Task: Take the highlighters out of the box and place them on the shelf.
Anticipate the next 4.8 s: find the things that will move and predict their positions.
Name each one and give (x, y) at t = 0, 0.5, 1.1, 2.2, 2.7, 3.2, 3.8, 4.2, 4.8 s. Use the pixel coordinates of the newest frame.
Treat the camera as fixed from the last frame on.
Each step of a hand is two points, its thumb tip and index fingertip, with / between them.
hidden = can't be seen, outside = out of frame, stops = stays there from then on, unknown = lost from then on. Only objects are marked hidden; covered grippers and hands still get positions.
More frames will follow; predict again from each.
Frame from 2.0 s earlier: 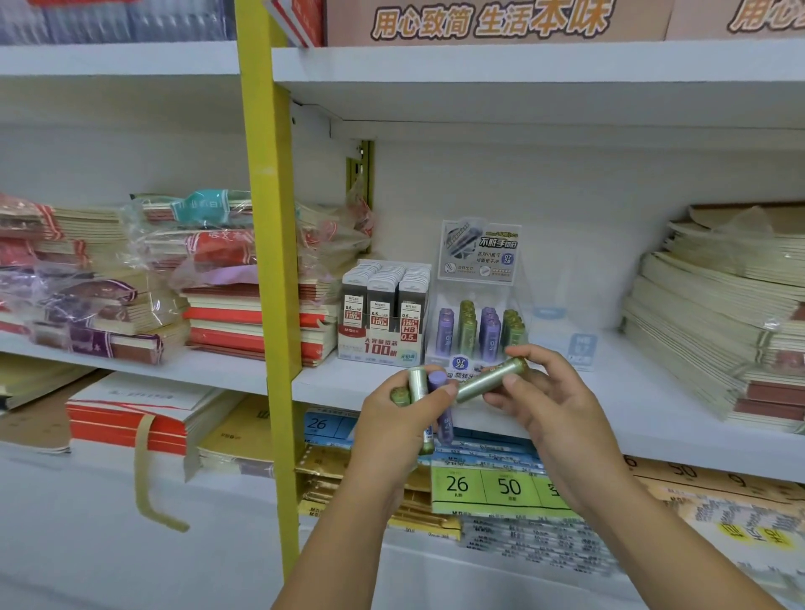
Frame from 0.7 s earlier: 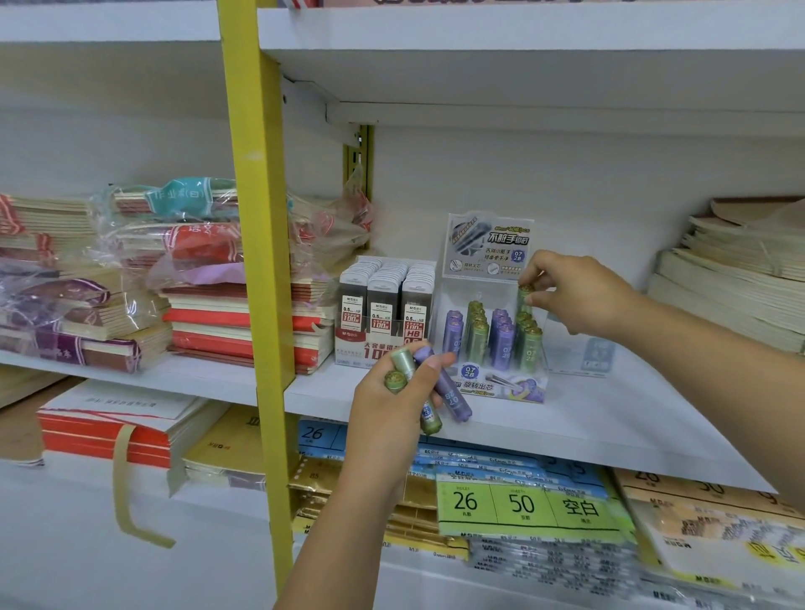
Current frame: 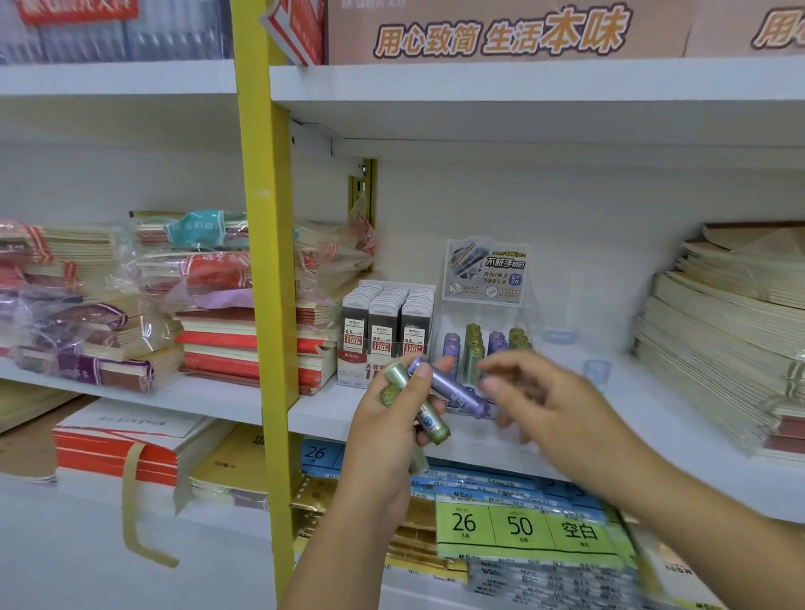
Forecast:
purple highlighter: (450, 389) (490, 323) (454, 331) hidden hidden hidden hidden hidden hidden
green highlighter: (416, 402) (431, 404) (421, 386) (448, 364) (482, 294) (473, 318) (472, 334) hidden hidden
green highlighter: (391, 396) (408, 395) (396, 390) (392, 394) (416, 406) (425, 393) (428, 385) (422, 368) (449, 374)
left hand: (429, 363)/(433, 351) (440, 357)/(445, 356) (423, 360)/(428, 343) (439, 370)/(429, 343) (433, 393)/(442, 354) (434, 380)/(427, 350) (427, 383)/(422, 353) (417, 373)/(408, 345) (436, 368)/(439, 347)
right hand: (485, 387)/(472, 371) (521, 322)/(515, 306) (453, 322)/(458, 313) (470, 368)/(468, 343) (489, 281)/(481, 265) (478, 311)/(473, 300) (477, 321)/(467, 323) (453, 361)/(437, 344) (455, 387)/(453, 366)

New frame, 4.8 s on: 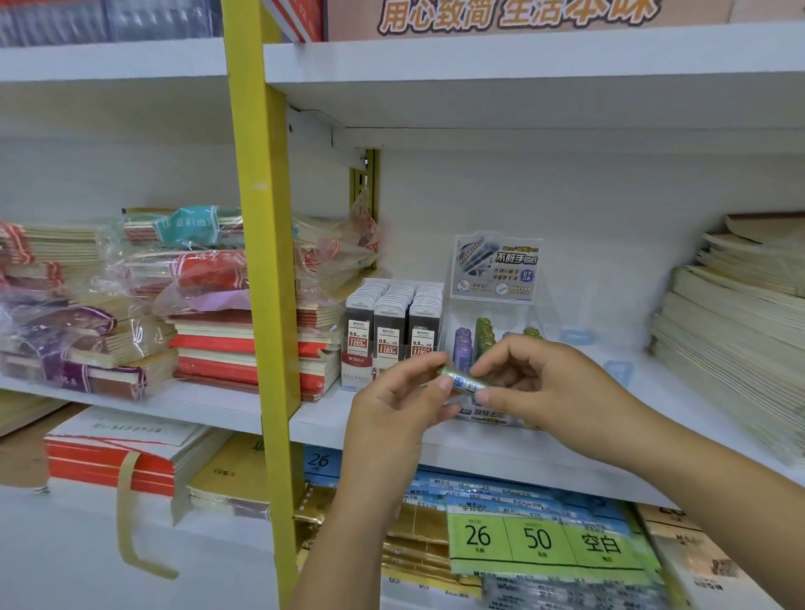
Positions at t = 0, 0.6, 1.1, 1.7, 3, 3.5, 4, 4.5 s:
green highlighter: (463, 381) (534, 296) (528, 317) (525, 320) hidden hidden hidden hidden
left hand: (449, 374)/(452, 351) (477, 400)/(481, 374) (482, 415)/(485, 379) (477, 416)/(483, 380) outside outside outside outside
right hand: (470, 395)/(468, 372) (536, 296)/(534, 259) (529, 315)/(521, 298) (523, 315)/(512, 300) outside outside outside outside

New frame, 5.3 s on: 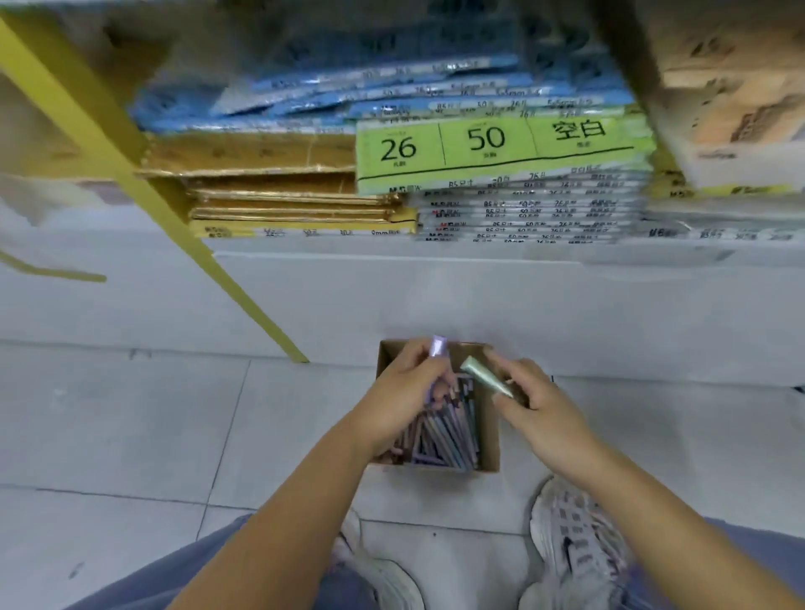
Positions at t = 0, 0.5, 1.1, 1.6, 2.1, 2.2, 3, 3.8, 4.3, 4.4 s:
green highlighter: (485, 376) (483, 215) hidden outside outside outside hidden hidden hidden hidden
purple highlighter: (436, 356) (352, 223) outside outside outside outside hidden outside outside outside
left hand: (447, 359)/(450, 368) (429, 245)/(435, 228) outside outside outside outside unknown
right hand: (492, 393)/(479, 349) (519, 230)/(499, 156) unknown

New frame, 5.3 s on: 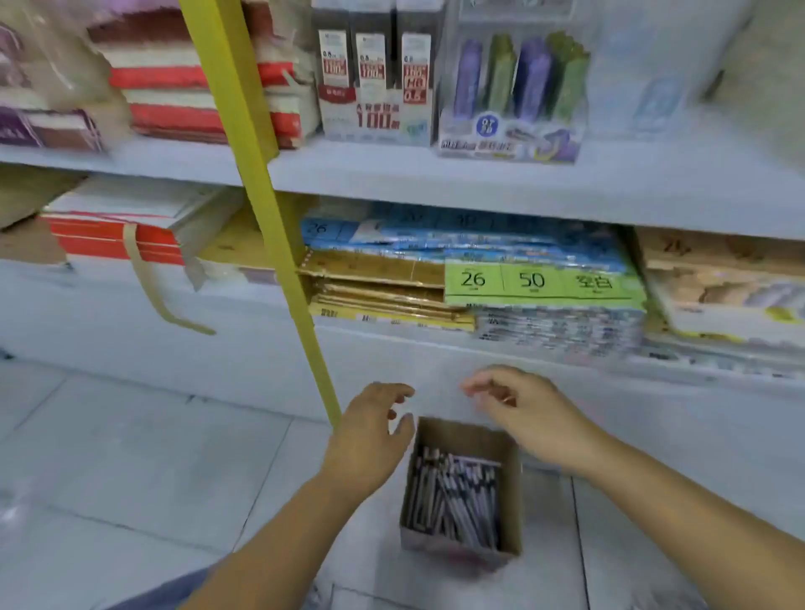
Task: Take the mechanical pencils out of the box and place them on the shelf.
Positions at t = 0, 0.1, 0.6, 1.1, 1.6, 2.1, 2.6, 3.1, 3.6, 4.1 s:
bunch of pastel mechanical pencils: hidden hidden (453, 502) (444, 497) (466, 476) (519, 409) (592, 248) (559, 242) (548, 236) (507, 189)
pale pink mechanical pencil: hidden hidden hidden hidden (485, 497) (550, 427) (627, 269) (601, 268) (576, 270) (539, 220)
grey mechanical pencil: hidden hidden hidden hidden hidden hidden hidden (579, 229) (579, 218) (531, 171)
left hand: (409, 411)/(413, 386) (397, 460)/(389, 433) (404, 509)/(408, 492) (405, 507)/(411, 488) (434, 456)/(433, 446) (500, 376)/(518, 384) (591, 220)/(625, 202) (589, 242)/(604, 231) (576, 246)/(585, 247) (539, 190)/(539, 224)
right hand: (471, 395)/(455, 393) (464, 452)/(452, 442) (437, 521)/(455, 498) (443, 510)/(440, 504) (453, 479)/(447, 466) (512, 388)/(501, 376) (590, 207)/(572, 209) (570, 193)/(519, 198) (558, 185)/(541, 203) (647, 98)/(677, 23)

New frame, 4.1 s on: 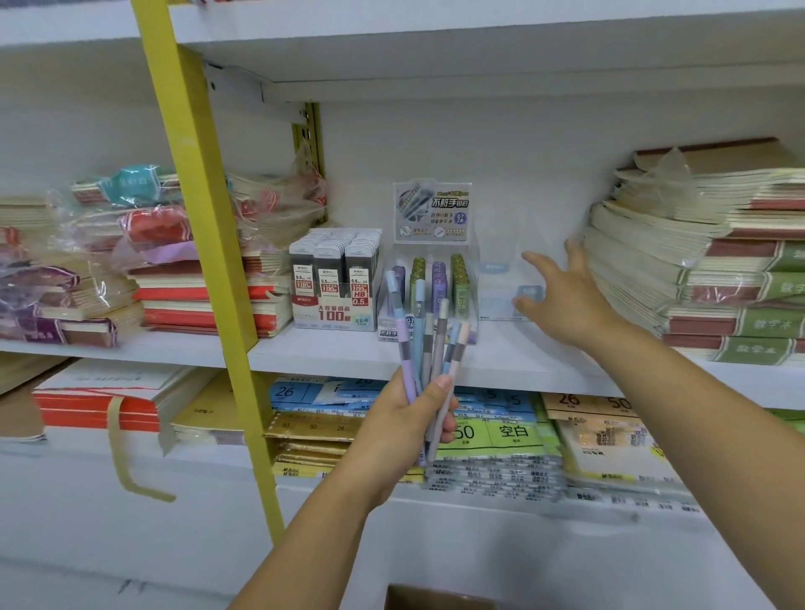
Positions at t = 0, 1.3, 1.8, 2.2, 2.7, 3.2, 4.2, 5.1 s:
bunch of pastel mechanical pencils: (421, 371) (430, 306) (431, 262) (427, 283) (423, 291) (420, 284) (419, 283) (423, 273)
pale pink mechanical pencil: (447, 392) (527, 270) (494, 235) (490, 243) (489, 248) (490, 240) stops
light blue mechanical pencil: (447, 367) hidden (451, 285) (446, 301) (446, 309) (449, 297) (506, 239) (502, 242)
grey mechanical pencil: (436, 358) (447, 298) (445, 253) (439, 274) (438, 280) (441, 268) (441, 267) (457, 250)
grey mechanical pencil: (426, 365) hidden hidden (432, 279) (429, 287) (431, 278) (432, 280) (444, 272)
light blue mechanical pencil: hidden hidden hidden hidden hidden hidden (424, 259) (438, 248)
left hand: (442, 373)/(449, 394) (447, 323)/(455, 316) (451, 269)/(459, 262) (446, 287)/(458, 292) (444, 293)/(456, 300) (448, 284)/(462, 290) (439, 280)/(452, 292) (451, 273)/(468, 277)
right hand: (517, 299)/(525, 256) (573, 226)/(583, 206) (501, 207)/(502, 194) (486, 217)/(497, 196) (482, 220)/(500, 203) (495, 194)/(486, 201) (508, 216)/(514, 195) (465, 219)/(464, 204)

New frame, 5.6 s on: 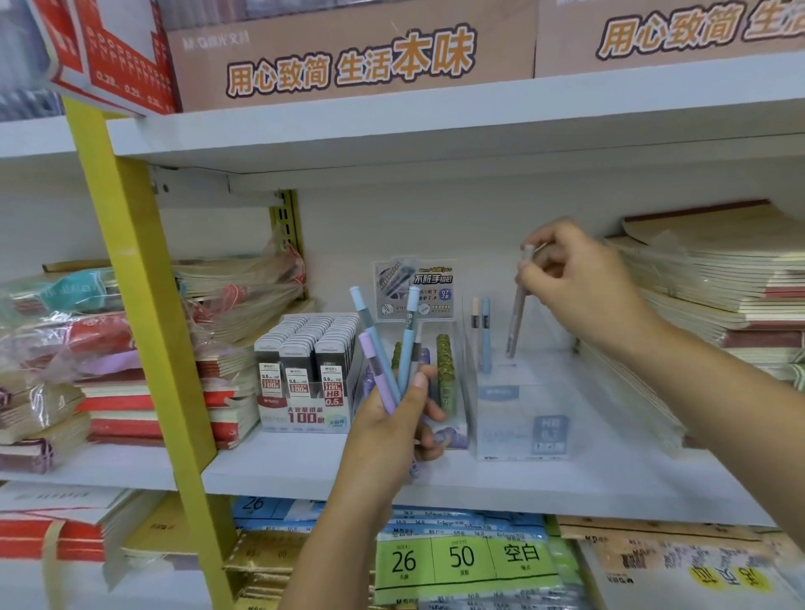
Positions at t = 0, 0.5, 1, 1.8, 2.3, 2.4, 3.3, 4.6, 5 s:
bunch of pastel mechanical pencils: (391, 377) (399, 383) (402, 383) (412, 383) stops
grey mechanical pencil: (519, 302) (504, 326) (500, 330) (497, 333) stops
grey mechanical pencil: (415, 375) (421, 379) (424, 379) (449, 380) (510, 321) (506, 329) (504, 330) (498, 343) (498, 343)
light blue mechanical pencil: (407, 346) (414, 348) (420, 348) (436, 346) (432, 353) (434, 355) (429, 354) (487, 303) (511, 303)
left hand: (421, 373)/(440, 373) (428, 373)/(453, 375) (431, 379)/(453, 367) (448, 386)/(471, 387) (440, 386)/(463, 385) stops
right hand: (520, 264)/(524, 249) (498, 296)/(505, 285) (493, 301)/(502, 283) (455, 327)/(455, 312) (514, 279)/(519, 269) (508, 293)/(513, 282) (503, 292)/(499, 282) (500, 272)/(510, 260) (517, 270)/(522, 250)

